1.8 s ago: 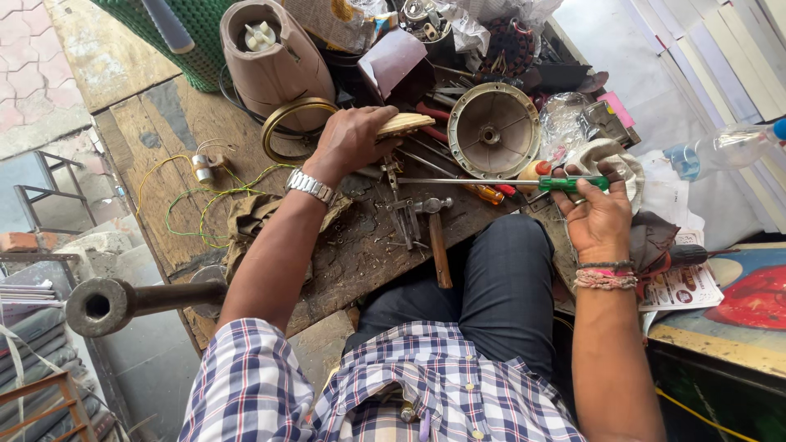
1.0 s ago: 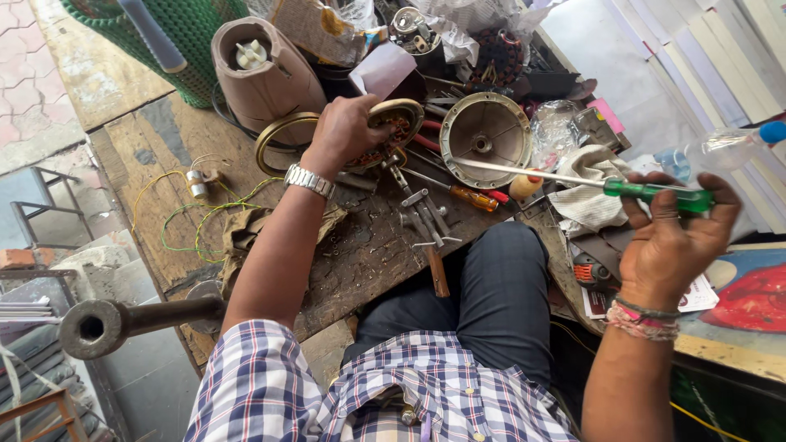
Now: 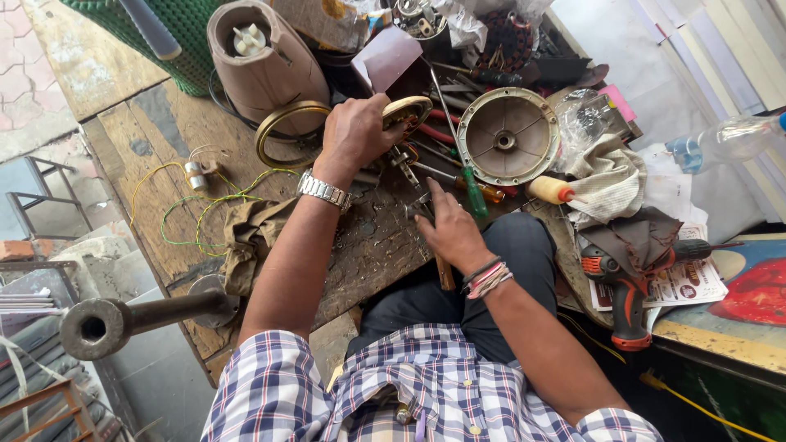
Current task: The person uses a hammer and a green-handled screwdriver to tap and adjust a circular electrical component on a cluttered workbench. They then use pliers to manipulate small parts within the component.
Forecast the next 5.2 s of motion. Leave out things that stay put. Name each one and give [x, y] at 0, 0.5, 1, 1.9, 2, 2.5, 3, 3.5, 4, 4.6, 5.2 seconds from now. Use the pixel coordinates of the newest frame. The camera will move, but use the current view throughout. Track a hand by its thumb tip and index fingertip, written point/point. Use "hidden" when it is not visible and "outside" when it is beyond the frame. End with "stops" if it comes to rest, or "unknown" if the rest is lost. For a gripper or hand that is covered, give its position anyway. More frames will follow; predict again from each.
left hand: [405, 127]/[384, 117] [402, 129]/[387, 114] [411, 126]/[390, 114] [415, 125]/[390, 117] [420, 123]/[388, 118] [421, 126]/[390, 120] [419, 127]/[387, 120] [419, 132]/[387, 123] [412, 132]/[390, 122] [424, 139]/[399, 124] [412, 136]/[390, 123]
right hand: [413, 216]/[428, 169] [443, 197]/[420, 204] [449, 215]/[439, 207] [458, 212]/[442, 219] [457, 212]/[435, 221] [445, 234]/[443, 229] [438, 244]/[442, 231] [448, 235]/[442, 249] [459, 234]/[438, 263] [412, 238]/[415, 207] [437, 211]/[438, 198]

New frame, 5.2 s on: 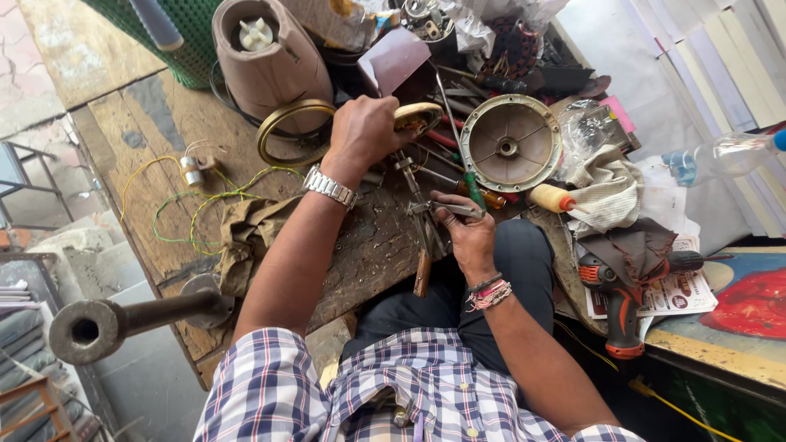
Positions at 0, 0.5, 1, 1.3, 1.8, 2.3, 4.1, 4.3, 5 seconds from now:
wooden-handled ball-peen hammer: [425, 258] [425, 258] [429, 246] [453, 252] [506, 210] [466, 184] [454, 202] [532, 148] [478, 210]
metal bearing puller: [420, 206] [416, 211] [414, 208] [415, 207] [416, 208] [412, 207] [394, 213] [407, 215] [407, 205]
left hand: [413, 136]/[391, 122] [411, 136]/[390, 121] [405, 138]/[389, 120] [404, 142]/[391, 121] [400, 142]/[388, 120] [391, 141]/[384, 115] [404, 133]/[406, 119] stops
right hand: [436, 212]/[437, 199] [446, 248]/[444, 218] [422, 274]/[450, 230] [461, 273]/[470, 241] [512, 242]/[529, 204] [495, 202]/[490, 171] [497, 209]/[480, 194] [538, 195]/[540, 163] [492, 246]/[492, 217]

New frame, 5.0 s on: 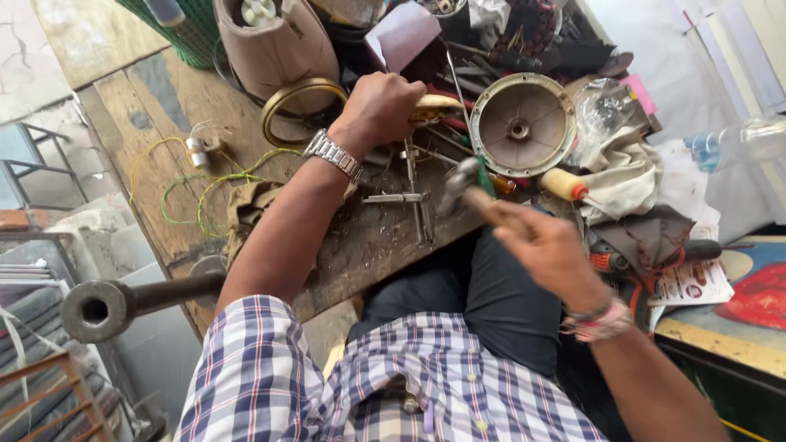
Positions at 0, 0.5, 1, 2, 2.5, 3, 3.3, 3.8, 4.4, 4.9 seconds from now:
wooden-handled ball-peen hammer: [483, 205] [453, 214] [485, 185] [648, 124] [539, 166] [494, 192] [511, 166] [625, 141] [488, 183] [476, 240]
round copper-wound motor stator: [426, 108] [422, 131] [426, 115] [427, 120] [420, 114] [423, 118] stops
metal bearing puller: [413, 198] [393, 213] [412, 206] [409, 208] [407, 204] [406, 206] [406, 206] [407, 211] [404, 206] [402, 204]
right hand: [499, 239]/[500, 210] [473, 223]/[472, 192] [507, 217]/[505, 197] [586, 208]/[593, 190] [553, 214]/[557, 186] [518, 232]/[518, 209] [508, 221]/[509, 205] [540, 216]/[552, 186] [504, 217]/[505, 205] [486, 260]/[487, 241]

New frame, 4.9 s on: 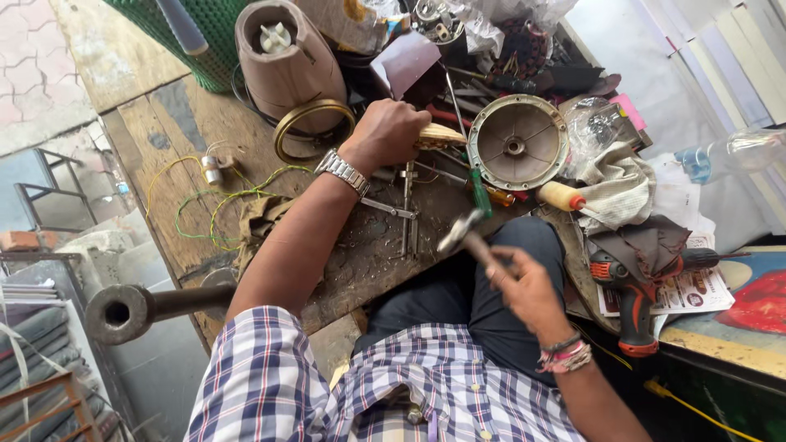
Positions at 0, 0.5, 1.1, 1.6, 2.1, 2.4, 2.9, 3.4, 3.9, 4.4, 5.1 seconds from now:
wooden-handled ball-peen hammer: [478, 247] [450, 293] [450, 293] [450, 293] [490, 262] [507, 219] [461, 215] [459, 228] [461, 227] [456, 225] [541, 191]
round copper-wound motor stator: [430, 135] [429, 130] [430, 124] [430, 125] [430, 125] [430, 125] [433, 139] [432, 153] [434, 148] [436, 152] [438, 143]
metal bearing puller: [407, 214] [416, 214] [423, 211] [421, 210] [420, 210] [419, 210] [401, 217] [395, 226] [397, 223] [392, 222] [409, 224]
left hand: [412, 142]/[414, 130] [416, 144]/[414, 124] [422, 146]/[413, 122] [418, 144]/[414, 120] [420, 143]/[415, 122] [420, 143]/[416, 122] [425, 137]/[423, 127] [423, 136]/[423, 131] [432, 146]/[427, 135] [429, 145]/[431, 136] [433, 154]/[429, 144]
right hand: [488, 269]/[488, 251] [428, 243]/[445, 220] [414, 246]/[441, 239] [438, 292]/[455, 257] [501, 293]/[498, 254] [515, 252]/[520, 212] [483, 225]/[478, 205] [480, 236]/[479, 213] [478, 249]/[476, 222] [480, 240]/[477, 218] [551, 237]/[549, 223]

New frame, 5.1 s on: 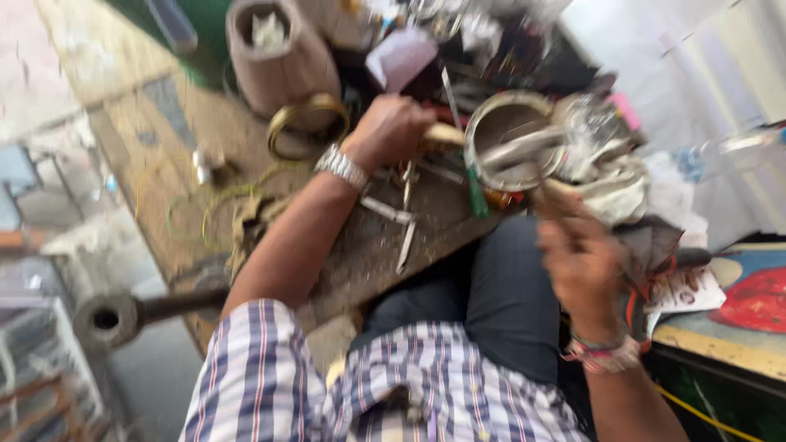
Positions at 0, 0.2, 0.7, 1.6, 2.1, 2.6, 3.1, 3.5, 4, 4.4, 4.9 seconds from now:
wooden-handled ball-peen hammer: [538, 182] [533, 174] [529, 177] [680, 163] [478, 242] [459, 252] [457, 241] [467, 242] stops
round copper-wound motor stator: [432, 133] [432, 131] [434, 131] [435, 139] [429, 130] [428, 125] [428, 128] [413, 126] stops
left hand: [427, 144]/[423, 134] [426, 147]/[421, 138] [426, 146]/[421, 135] [427, 150]/[421, 135] [423, 138]/[419, 122] [423, 144]/[414, 117] [426, 147]/[418, 117] [414, 142]/[402, 124] [415, 132]/[390, 113] [411, 137]/[394, 116] [407, 141]/[393, 121]
right hand: [548, 227]/[547, 213] [524, 225]/[532, 211] [505, 231]/[513, 205] [612, 230]/[627, 217] [488, 263]/[487, 245] [474, 263]/[477, 249] [465, 258]/[466, 228] [412, 249]/[431, 216] [428, 222]/[415, 220] [403, 239]/[397, 251] [415, 254]/[416, 248]

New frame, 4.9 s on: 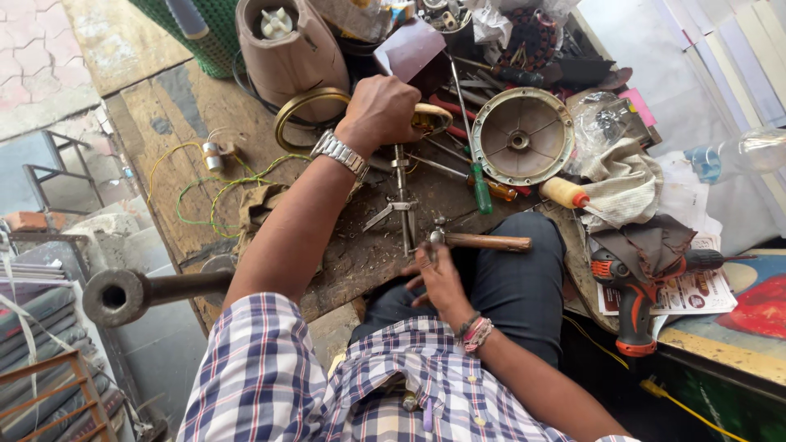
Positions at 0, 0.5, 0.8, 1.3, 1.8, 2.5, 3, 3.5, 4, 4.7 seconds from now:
wooden-handled ball-peen hammer: [470, 241] [470, 241] [470, 241] [470, 241] [470, 241] [466, 237] [489, 192] [448, 219] [452, 211] [513, 171]
left hand: [416, 135]/[403, 115] [416, 135]/[402, 112] [403, 136]/[402, 100] [416, 140]/[405, 118] [417, 140]/[404, 117] [415, 135]/[413, 113] [428, 131]/[421, 112] [427, 125]/[421, 108] [431, 126]/[424, 111] [424, 134]/[419, 118]
right hand: [419, 249]/[421, 244] [414, 246]/[411, 246] [424, 239]/[409, 245] [415, 246]/[404, 252] [400, 254]/[415, 241] [487, 242]/[490, 232] [501, 225]/[510, 195] [468, 230]/[463, 203] [473, 232]/[469, 213] [526, 215]/[530, 187]

